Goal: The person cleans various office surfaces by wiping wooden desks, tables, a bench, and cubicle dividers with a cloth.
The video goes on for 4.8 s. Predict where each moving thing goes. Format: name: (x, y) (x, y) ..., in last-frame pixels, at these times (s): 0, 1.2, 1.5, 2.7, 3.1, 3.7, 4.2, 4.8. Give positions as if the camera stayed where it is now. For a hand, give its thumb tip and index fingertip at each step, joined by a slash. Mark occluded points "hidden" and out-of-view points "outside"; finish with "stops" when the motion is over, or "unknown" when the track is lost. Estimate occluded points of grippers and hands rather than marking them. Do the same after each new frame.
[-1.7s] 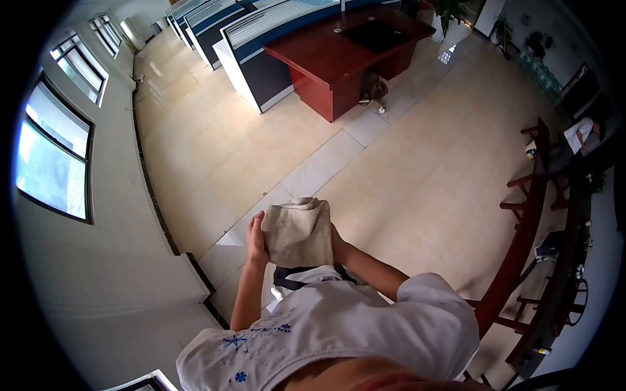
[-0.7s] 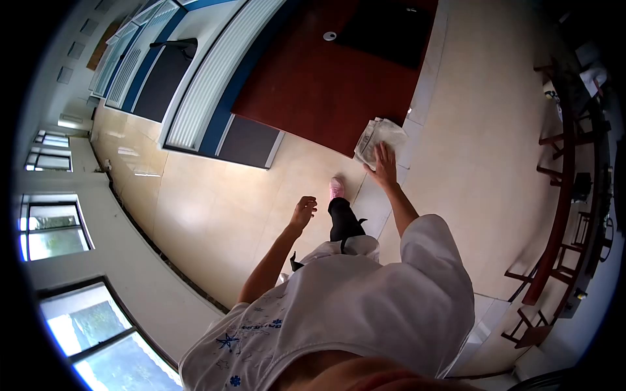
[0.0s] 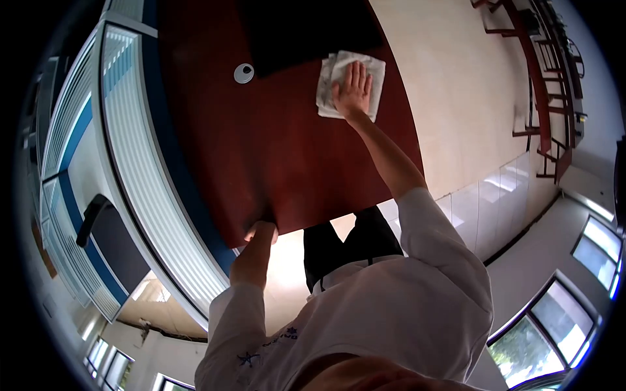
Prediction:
folded beige cleaning cloth: (350, 86) (373, 173) (372, 81) (345, 10) (317, 183) (237, 239) (266, 217) (318, 177)
left hand: (247, 225)/(251, 229) (249, 241)/(259, 243) (245, 236)/(257, 239) (246, 242)/(254, 245) (276, 241)/(273, 233) (337, 222)/(336, 208) (333, 222)/(336, 214) (333, 216)/(330, 225)
right hand: (336, 82)/(352, 62) (362, 178)/(373, 153) (361, 77)/(380, 59) (338, 13)/outside (325, 197)/(302, 185) (245, 253)/(224, 245) (275, 229)/(251, 223) (326, 190)/(299, 181)

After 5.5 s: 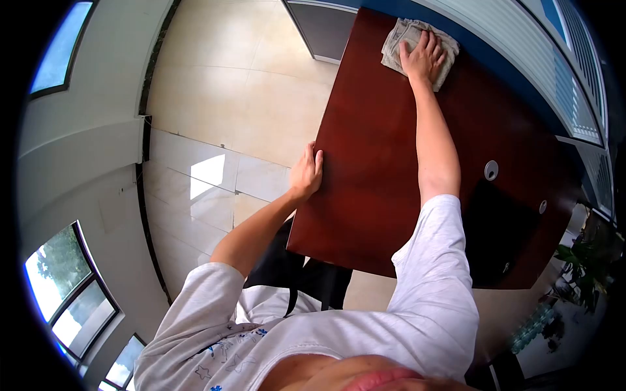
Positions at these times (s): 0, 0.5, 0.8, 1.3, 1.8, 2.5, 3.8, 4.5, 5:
folded beige cleaning cloth: (420, 54) (391, 214) (392, 263) (439, 116) (446, 67) (444, 269) (501, 169) (482, 246) (515, 115)
left hand: (319, 152)/(314, 145) (314, 145)/(310, 147) (313, 147)/(308, 149) (313, 147)/(309, 152) (313, 146)/(309, 152) (443, 183)/(436, 166) (450, 189)/(447, 170) stops
right hand: (403, 41)/(426, 30) (372, 216)/(395, 198) (374, 266)/(395, 250) (424, 112)/(446, 93) (433, 60)/(447, 43) (432, 277)/(448, 261) (492, 171)/(508, 154) (472, 250)/(489, 235) (508, 108)/(520, 97)

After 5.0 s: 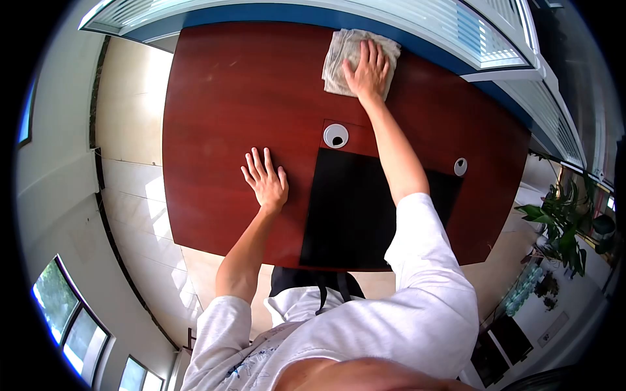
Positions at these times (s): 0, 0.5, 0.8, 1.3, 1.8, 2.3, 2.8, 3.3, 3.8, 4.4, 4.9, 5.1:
folded beige cleaning cloth: (361, 64) (402, 130) (368, 247) (409, 204) (434, 80) (426, 129) (399, 262) (422, 257) (448, 149) (427, 262) (454, 197) (466, 143)
small bunch of silver keys: (423, 244) (423, 244) (423, 244) (423, 244) (423, 244) (423, 244) (423, 244) (423, 244) (435, 112) (436, 94) (437, 79) (437, 79)
left hand: (280, 168)/(265, 149) (279, 167)/(266, 150) (312, 173)/(315, 157) (375, 177)/(377, 161) (373, 178)/(373, 159) (376, 177)/(378, 162) (376, 175)/(379, 161) (376, 176)/(378, 159) (376, 176)/(377, 159) (392, 187)/(388, 169) (404, 190)/(394, 175) (403, 191)/(388, 173)
right hand: (346, 59)/(365, 41) (391, 131)/(414, 115) (355, 256)/(373, 239) (404, 206)/(424, 191) (432, 75)/(450, 70) (425, 127)/(440, 117) (393, 269)/(406, 261) (423, 264)/(428, 253) (450, 146)/(459, 132) (424, 265)/(436, 257) (445, 191)/(466, 177) (456, 133)/(476, 120)

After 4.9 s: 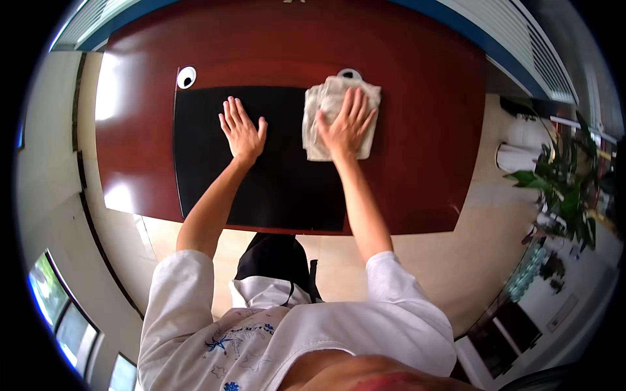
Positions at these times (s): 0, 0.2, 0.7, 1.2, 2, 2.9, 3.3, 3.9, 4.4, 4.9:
folded beige cleaning cloth: (340, 118) (343, 48) (345, 11) (377, 117) (399, 144) (408, 42) (407, 204) (434, 165) (426, 40) (469, 61)
right hand: (320, 110)/(354, 89) (322, 39)/(352, 19) (325, 2)/outside (363, 112)/(389, 94) (388, 137)/(415, 122) (404, 34)/(421, 27) (402, 205)/(418, 191) (429, 161)/(449, 146) (421, 30)/(435, 17) (468, 54)/(482, 47)

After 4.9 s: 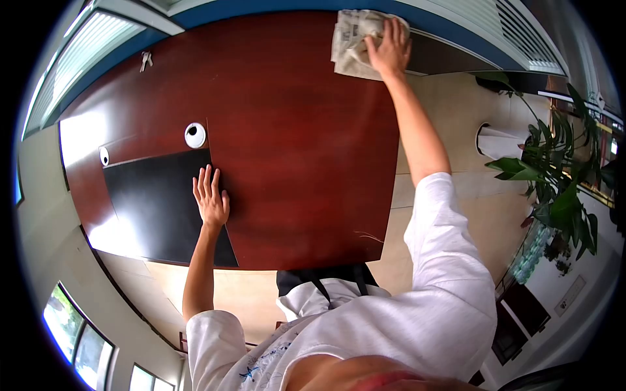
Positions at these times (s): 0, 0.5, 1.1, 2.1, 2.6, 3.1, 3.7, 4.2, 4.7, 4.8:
folded beige cleaning cloth: (370, 45) (368, 184) (351, 248) (334, 73) (352, 206) (313, 316) (276, 335) (238, 355) (209, 354) (200, 345)
left hand: (223, 192)/(216, 169) (222, 192)/(217, 176) (224, 193)/(218, 177) (223, 194)/(215, 173) (331, 324)/(332, 323) (341, 327)/(342, 322) (328, 349)/(328, 345) (296, 363)/(296, 359) (255, 362)/(255, 359) (248, 363)/(249, 360)
right hand: (364, 36)/(388, 18) (372, 184)/(389, 166) (347, 247)/(362, 229) (313, 71)/(339, 40) (347, 211)/(344, 192) (317, 319)/(308, 312) (275, 338)/(267, 334) (236, 357)/(232, 354) (208, 356)/(204, 352) (200, 346)/(199, 343)

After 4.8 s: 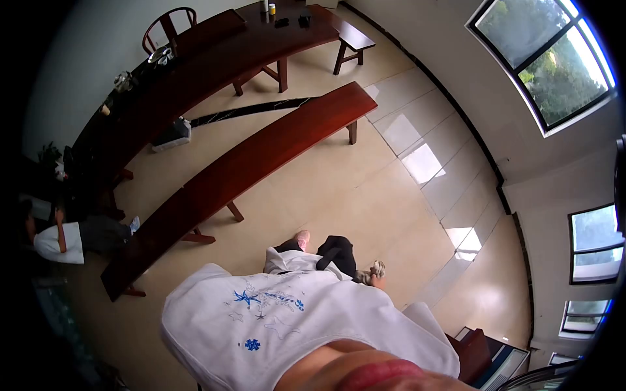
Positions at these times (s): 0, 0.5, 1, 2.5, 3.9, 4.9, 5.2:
folded beige cleaning cloth: (372, 272) (413, 216) (431, 124) (397, 31) outside outside outside
left hand: (273, 266)/(274, 268) (334, 147)/(333, 151) (365, 106)/(364, 110) (311, 12)/(297, 9) (310, 7)/(299, 7) (289, 0)/(281, 4) outside/(283, 5)
right hand: (373, 273)/(373, 270) (408, 217)/(415, 224) (434, 122)/(437, 124) (394, 31)/(395, 34) outside outside outside

